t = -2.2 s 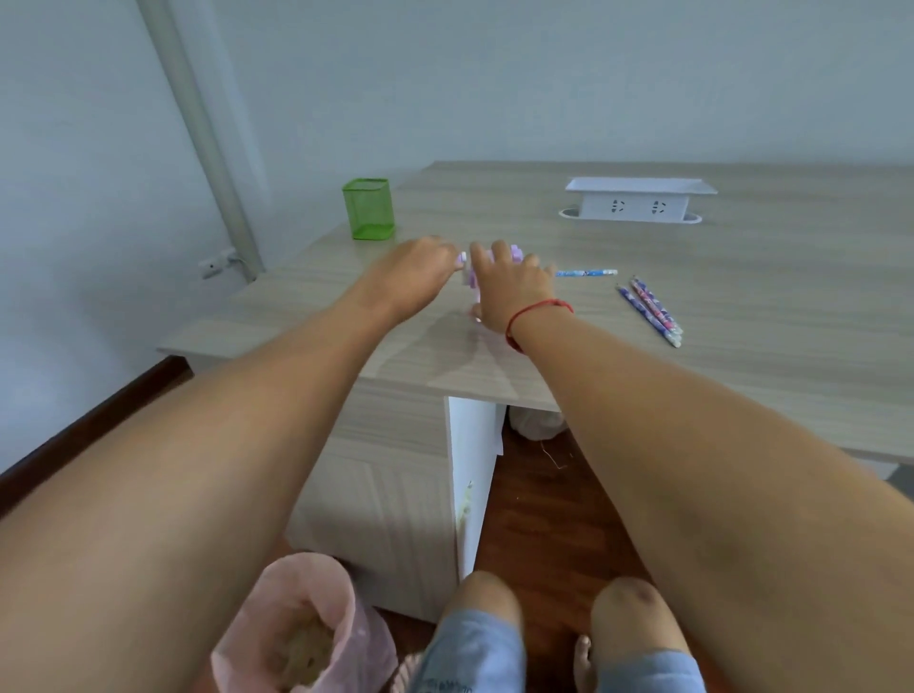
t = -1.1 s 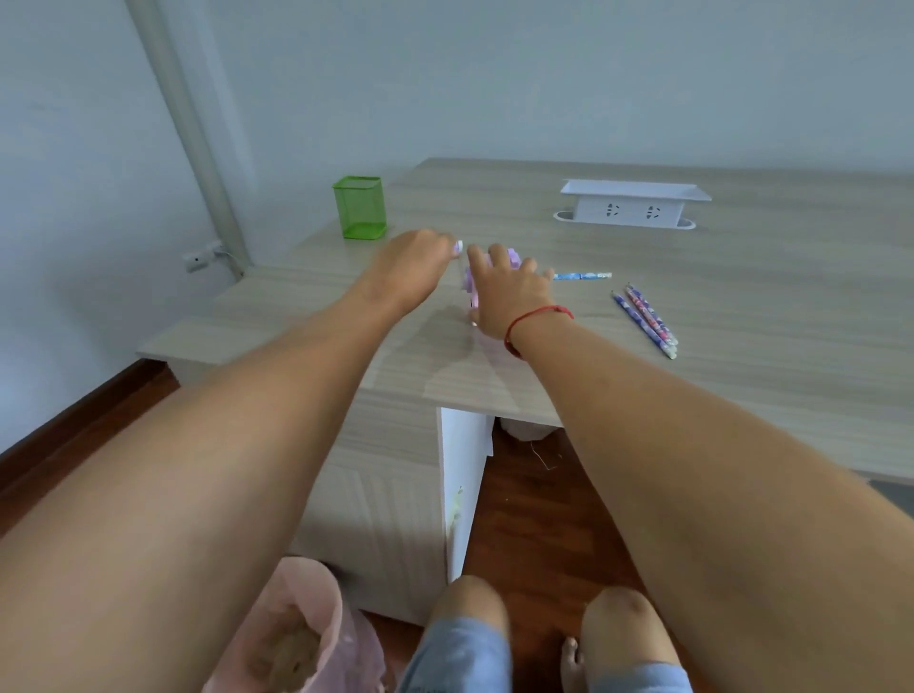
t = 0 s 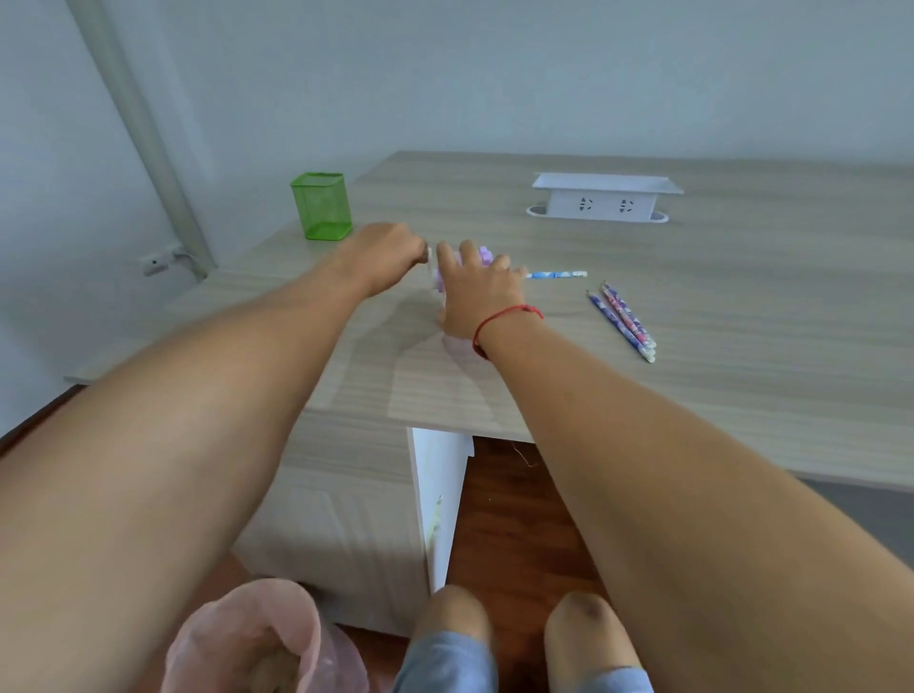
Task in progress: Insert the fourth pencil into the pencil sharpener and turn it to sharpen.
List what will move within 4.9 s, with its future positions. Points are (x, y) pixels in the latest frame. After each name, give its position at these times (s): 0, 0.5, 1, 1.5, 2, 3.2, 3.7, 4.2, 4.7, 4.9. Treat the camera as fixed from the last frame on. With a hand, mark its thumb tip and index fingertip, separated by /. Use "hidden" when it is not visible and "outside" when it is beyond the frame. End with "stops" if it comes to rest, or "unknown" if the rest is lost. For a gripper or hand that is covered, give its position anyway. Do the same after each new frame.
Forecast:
pink and purple pencil sharpener: (466, 283) (467, 281) (469, 277) (469, 275) (472, 275) (472, 264) (466, 288) stops
left hand: (421, 253)/(412, 262) (423, 272)/(425, 279) (432, 304)/(429, 308) (435, 304)/(431, 317) (416, 270)/(417, 275) (443, 293)/(431, 302) (432, 300)/(401, 313) (419, 304)/(416, 309) (425, 243)/(395, 258) (424, 252)/(402, 266)
right hand: (455, 303)/(452, 263) (457, 305)/(453, 260) (448, 291)/(454, 255) (443, 299)/(452, 255) (455, 299)/(455, 252) (458, 263)/(466, 239) (441, 286)/(458, 257) stops

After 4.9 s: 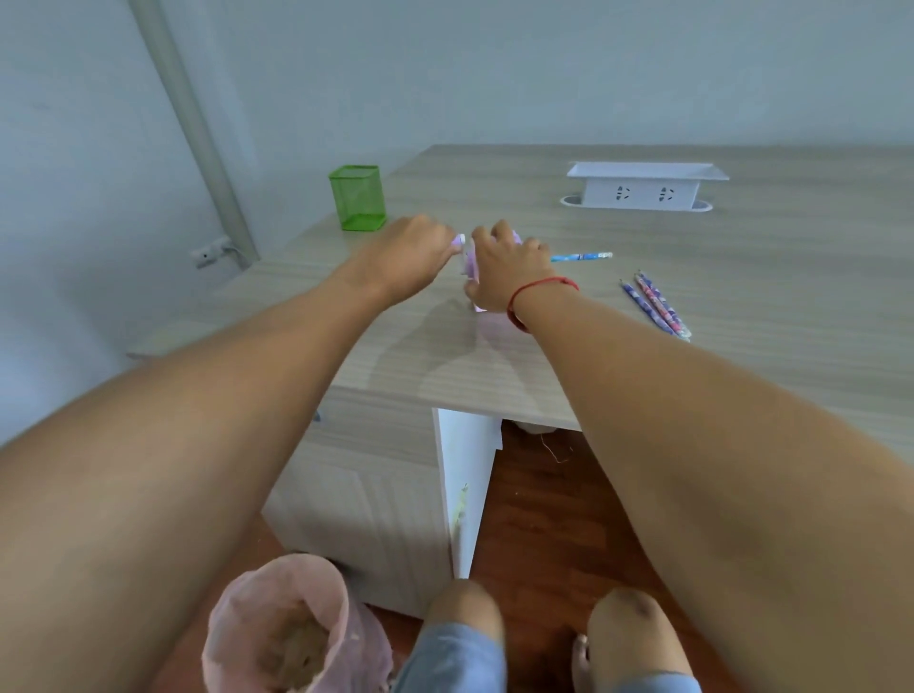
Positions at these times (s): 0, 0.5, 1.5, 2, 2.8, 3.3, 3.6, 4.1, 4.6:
pink and purple pencil sharpener: (496, 269) (497, 267) (497, 279) (500, 276) (505, 274) (508, 273) (499, 284) stops
light blue patterned pencil: (576, 257) (576, 257) (576, 257) (576, 257) (576, 257) (576, 257) (576, 257) (595, 278) (613, 281)
left hand: (453, 239)/(431, 252) (464, 291)/(455, 298) (457, 283)/(453, 285) (464, 294)/(455, 303) (469, 281)/(471, 274) (462, 282)/(464, 287) (445, 295)/(452, 303) (438, 278)/(462, 278) (492, 246)/(488, 261)
right hand: (472, 272)/(486, 240) (477, 267)/(489, 235) (467, 282)/(491, 246) (479, 273)/(493, 243) (483, 270)/(496, 240) (486, 264)/(499, 235) (468, 288)/(486, 250) (548, 278)/(536, 263) (547, 260)/(530, 264)

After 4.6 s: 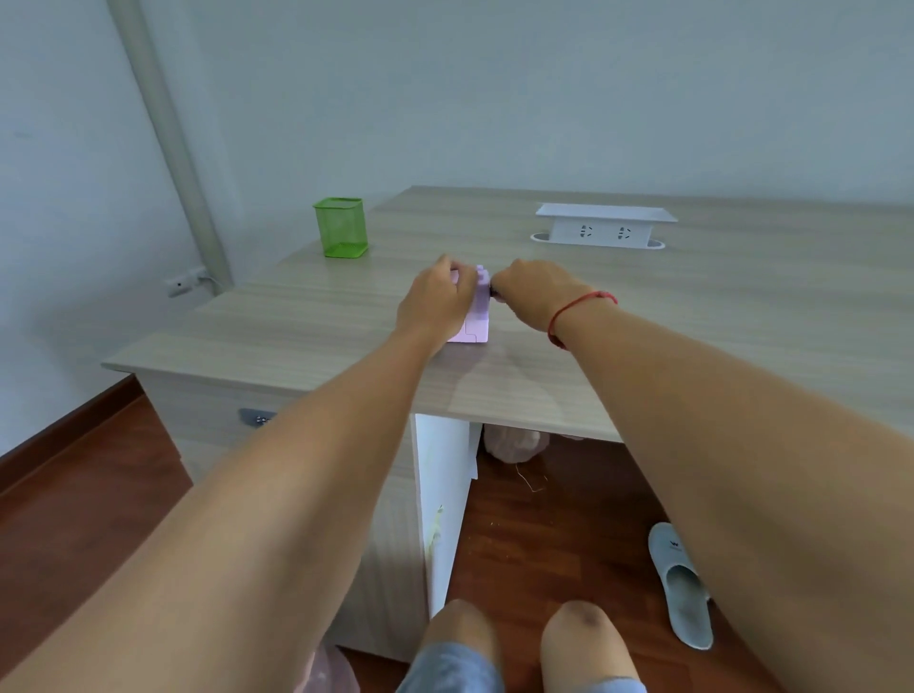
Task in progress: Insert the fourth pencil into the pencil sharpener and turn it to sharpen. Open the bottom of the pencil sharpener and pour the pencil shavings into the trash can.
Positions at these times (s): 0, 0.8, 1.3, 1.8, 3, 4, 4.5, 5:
pink shavings drawer: hidden hidden hidden hidden (489, 327) (480, 282) (240, 322) (142, 510)
light blue patterned pencil: (568, 288) (583, 294) (598, 323) (573, 315) hidden (565, 341) (565, 341) hidden
left hand: (468, 267)/(464, 281) (463, 276)/(466, 287) (460, 277)/(466, 286) (461, 274)/(465, 289) (482, 281)/(468, 281) (464, 286)/(440, 252) (231, 333)/(216, 311) (127, 527)/(121, 504)
right hand: (517, 280)/(502, 285) (592, 299)/(597, 288) (605, 320)/(603, 312) (587, 312)/(590, 308) (470, 340)/(484, 331) (493, 306)/(501, 261) (256, 359)/(266, 312) (143, 540)/(163, 485)

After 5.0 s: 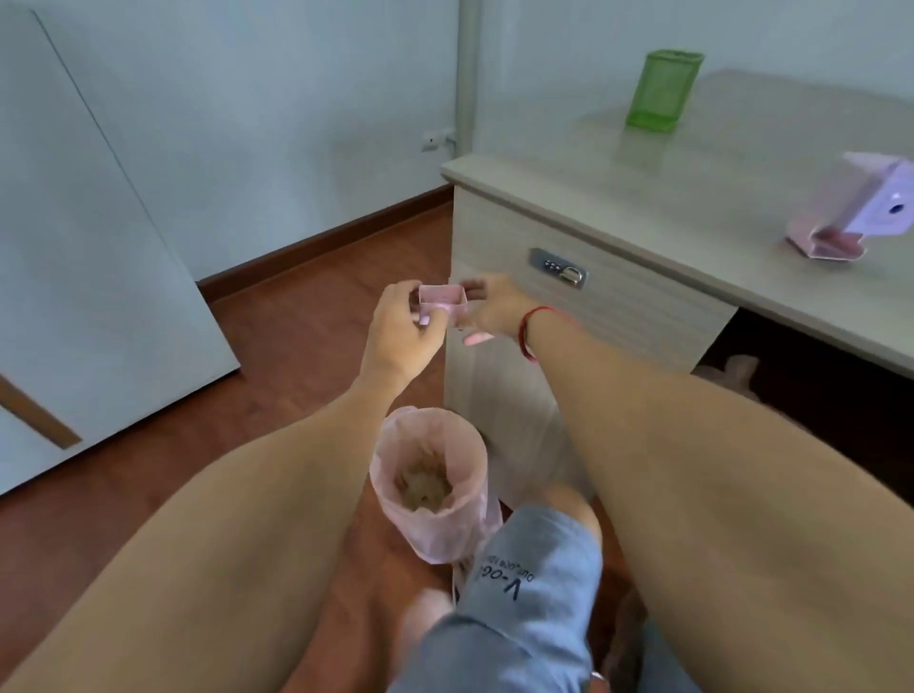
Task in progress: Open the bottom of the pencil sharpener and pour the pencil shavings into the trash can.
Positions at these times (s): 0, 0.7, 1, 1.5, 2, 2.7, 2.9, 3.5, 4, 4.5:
pink shavings drawer: (441, 302) (426, 428) (429, 426) (425, 419) (421, 411) (422, 411) (420, 408) stops
left hand: (432, 309)/(426, 291) (420, 420)/(422, 432) (426, 408)/(402, 429) (419, 403)/(416, 417) (415, 396)/(405, 416) (417, 392)/(406, 417) (411, 391)/(403, 409) (408, 391)/(401, 411) (409, 381)/(406, 408) (408, 374)/(401, 402)
right hand: (442, 324)/(454, 290) (428, 419)/(433, 430) (432, 414)/(433, 429) (426, 410)/(425, 415) (425, 399)/(423, 415) (427, 397)/(424, 410) (430, 395)/(422, 405) (424, 392)/(416, 405) (419, 378)/(438, 407) (417, 374)/(435, 402)

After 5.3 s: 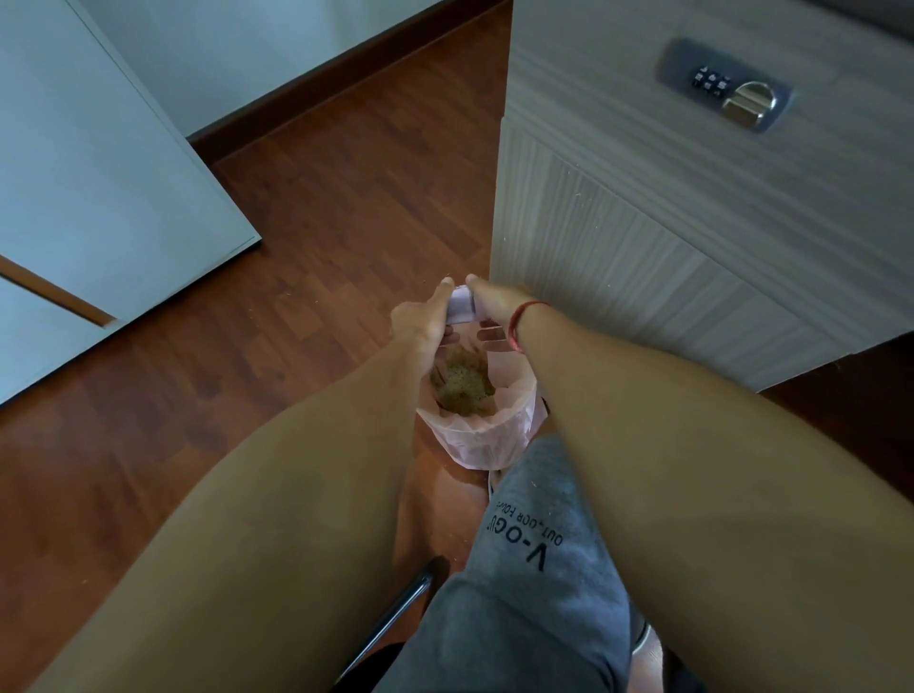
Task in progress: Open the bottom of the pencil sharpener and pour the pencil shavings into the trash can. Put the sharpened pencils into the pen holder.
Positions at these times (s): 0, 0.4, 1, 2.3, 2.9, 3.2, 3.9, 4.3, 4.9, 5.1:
pink shavings drawer: (460, 304) (445, 246) outside outside outside hidden hidden hidden hidden hidden
left hand: (448, 277)/(449, 308) (427, 254)/(436, 241) unknown
right hand: (468, 278)/(478, 302) (467, 262)/(461, 223) unknown

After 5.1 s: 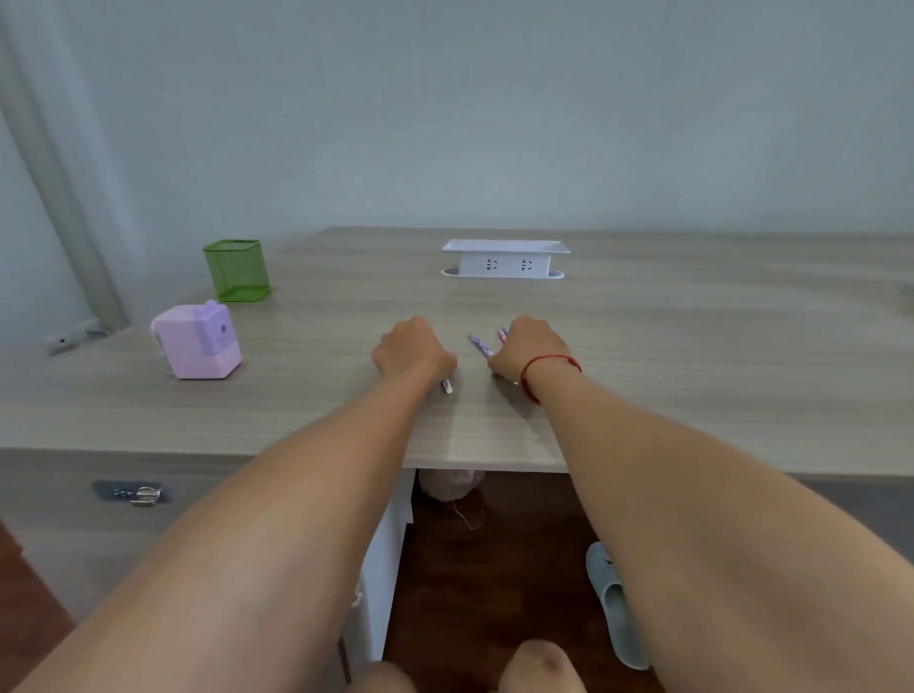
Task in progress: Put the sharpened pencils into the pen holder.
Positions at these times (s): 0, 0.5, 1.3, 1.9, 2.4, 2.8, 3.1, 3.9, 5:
light blue patterned pencil: (441, 374) (359, 298) (185, 168) (211, 236) (220, 256) (220, 256) (220, 256) (220, 256) hidden
purple patterned pencil: (490, 354) (450, 308) (257, 182) (244, 223) (241, 242) (239, 259) (239, 259) (239, 259) hidden
pink patterned pencil: (514, 354) (514, 354) (514, 354) (514, 354) (514, 354) (514, 354) (514, 354) (481, 363) (168, 175)
purple patterned pencil: (522, 353) (522, 353) (522, 353) (522, 353) (522, 353) (522, 353) (522, 353) (532, 342) (277, 191)
left hand: (437, 355)/(422, 343) (344, 312)/(338, 303) (192, 169)/(181, 167) (208, 225)/(206, 238) (226, 166)/(204, 182) (386, 221)/(357, 230) (481, 314)/(451, 324) (490, 335)/(473, 329) (180, 169)/(180, 172)
right hand: (492, 346)/(510, 346) (452, 325)/(451, 319) (254, 206)/(255, 191) (237, 227)/(241, 233) (277, 158)/(293, 166) (428, 199)/(441, 202) (528, 310)/(537, 322) (536, 336)/(544, 343) (271, 181)/(277, 178)

